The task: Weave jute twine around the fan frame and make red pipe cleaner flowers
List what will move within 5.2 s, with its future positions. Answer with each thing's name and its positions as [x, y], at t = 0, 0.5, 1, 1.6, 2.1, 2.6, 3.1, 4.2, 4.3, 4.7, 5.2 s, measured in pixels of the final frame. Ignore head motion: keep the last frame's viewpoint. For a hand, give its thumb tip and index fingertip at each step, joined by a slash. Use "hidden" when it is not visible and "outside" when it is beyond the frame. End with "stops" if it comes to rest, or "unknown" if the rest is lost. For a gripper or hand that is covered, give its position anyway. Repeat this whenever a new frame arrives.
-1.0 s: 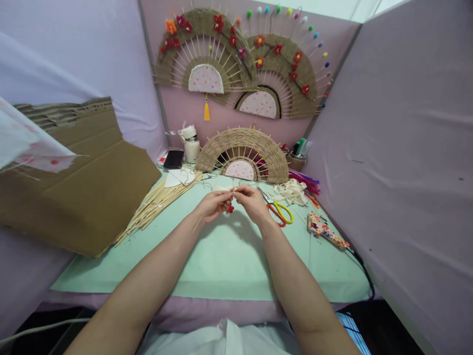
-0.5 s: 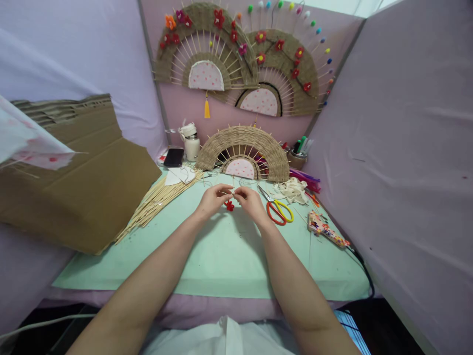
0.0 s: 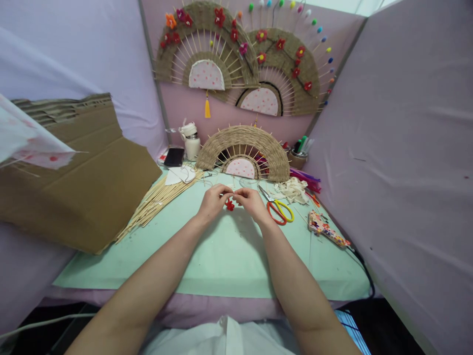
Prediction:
small clear bag of white beads: [233, 198] [232, 198] [231, 198] [230, 198] [229, 196] hidden hidden [226, 193] stops
right hand: [233, 196]/[233, 197] [232, 197]/[231, 196] [231, 197]/[232, 198] [231, 198]/[232, 201] [231, 198]/[231, 201] [226, 203]/[229, 208] [230, 194]/[228, 197] [230, 191]/[230, 197] [230, 192]/[230, 197] [235, 188]/[230, 190] [229, 194]/[226, 195]

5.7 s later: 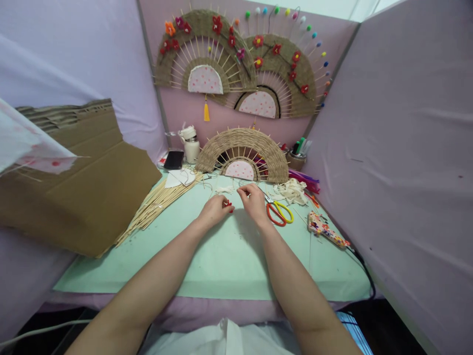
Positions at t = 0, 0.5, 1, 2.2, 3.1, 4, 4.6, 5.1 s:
red pipe cleaner flower: [228, 205] [229, 190] [230, 192] [229, 193] [224, 194] [228, 195] stops
left hand: [232, 206]/[228, 205] [229, 190]/[227, 189] [235, 194]/[231, 191] [235, 196]/[232, 194] [228, 196]/[227, 193] [233, 201]/[235, 198] [232, 192]/[233, 193] [231, 192]/[232, 190]
right hand: [240, 189]/[237, 193] [239, 186]/[237, 188] [235, 189]/[234, 193] [233, 193]/[229, 196] [231, 194]/[230, 196] [232, 195]/[231, 199] [233, 192]/[232, 196] [235, 191]/[233, 194]

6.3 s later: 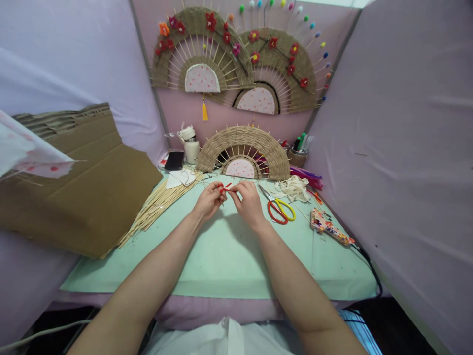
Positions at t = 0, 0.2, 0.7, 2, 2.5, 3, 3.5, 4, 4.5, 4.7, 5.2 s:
red pipe cleaner flower: [224, 189] [224, 190] [227, 191] [226, 193] [227, 194] [227, 194] [231, 194] [231, 195] [228, 194] [229, 194] [233, 199]
left hand: [226, 188]/[222, 186] [226, 188]/[222, 187] [229, 189]/[226, 189] [228, 190]/[228, 190] [229, 192]/[227, 189] [230, 194]/[227, 189] [232, 194]/[230, 193] [232, 195]/[230, 194] [231, 193]/[228, 189] [232, 193]/[229, 191] [232, 201]/[233, 199]
right hand: [231, 191]/[229, 193] [228, 194]/[227, 196] [232, 189]/[231, 193] [231, 192]/[231, 191] [233, 189]/[233, 191] [231, 192]/[231, 193] [231, 194]/[234, 200] [239, 188]/[236, 194] [232, 192]/[231, 194] [232, 193]/[234, 198] [234, 195]/[235, 202]

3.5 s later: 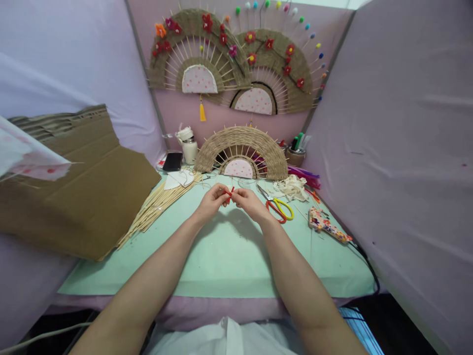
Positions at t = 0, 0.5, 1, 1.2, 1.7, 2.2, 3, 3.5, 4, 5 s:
right hand: [229, 194]/[232, 201] [237, 188]/[235, 194] [231, 193]/[230, 195] [230, 193]/[232, 199] [232, 195]/[233, 202] [229, 194]/[227, 193] [233, 199]/[234, 205] [232, 192]/[230, 189] [231, 195]/[233, 201] [232, 195]/[233, 201]

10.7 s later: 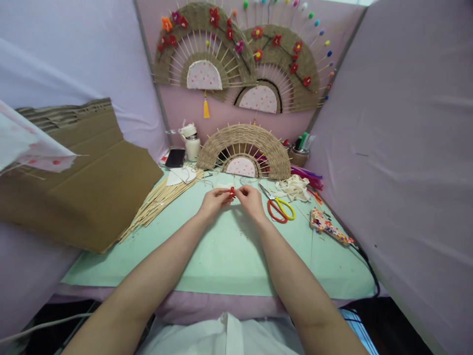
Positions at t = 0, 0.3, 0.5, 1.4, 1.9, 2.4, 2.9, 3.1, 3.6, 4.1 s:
right hand: [236, 190]/[236, 195] [233, 191]/[232, 193] [234, 193]/[232, 198] [236, 191]/[231, 195] [235, 194]/[232, 197] [237, 192]/[234, 195] [236, 192]/[233, 193] [236, 192]/[233, 193] [232, 193]/[232, 192] [232, 193]/[227, 192]

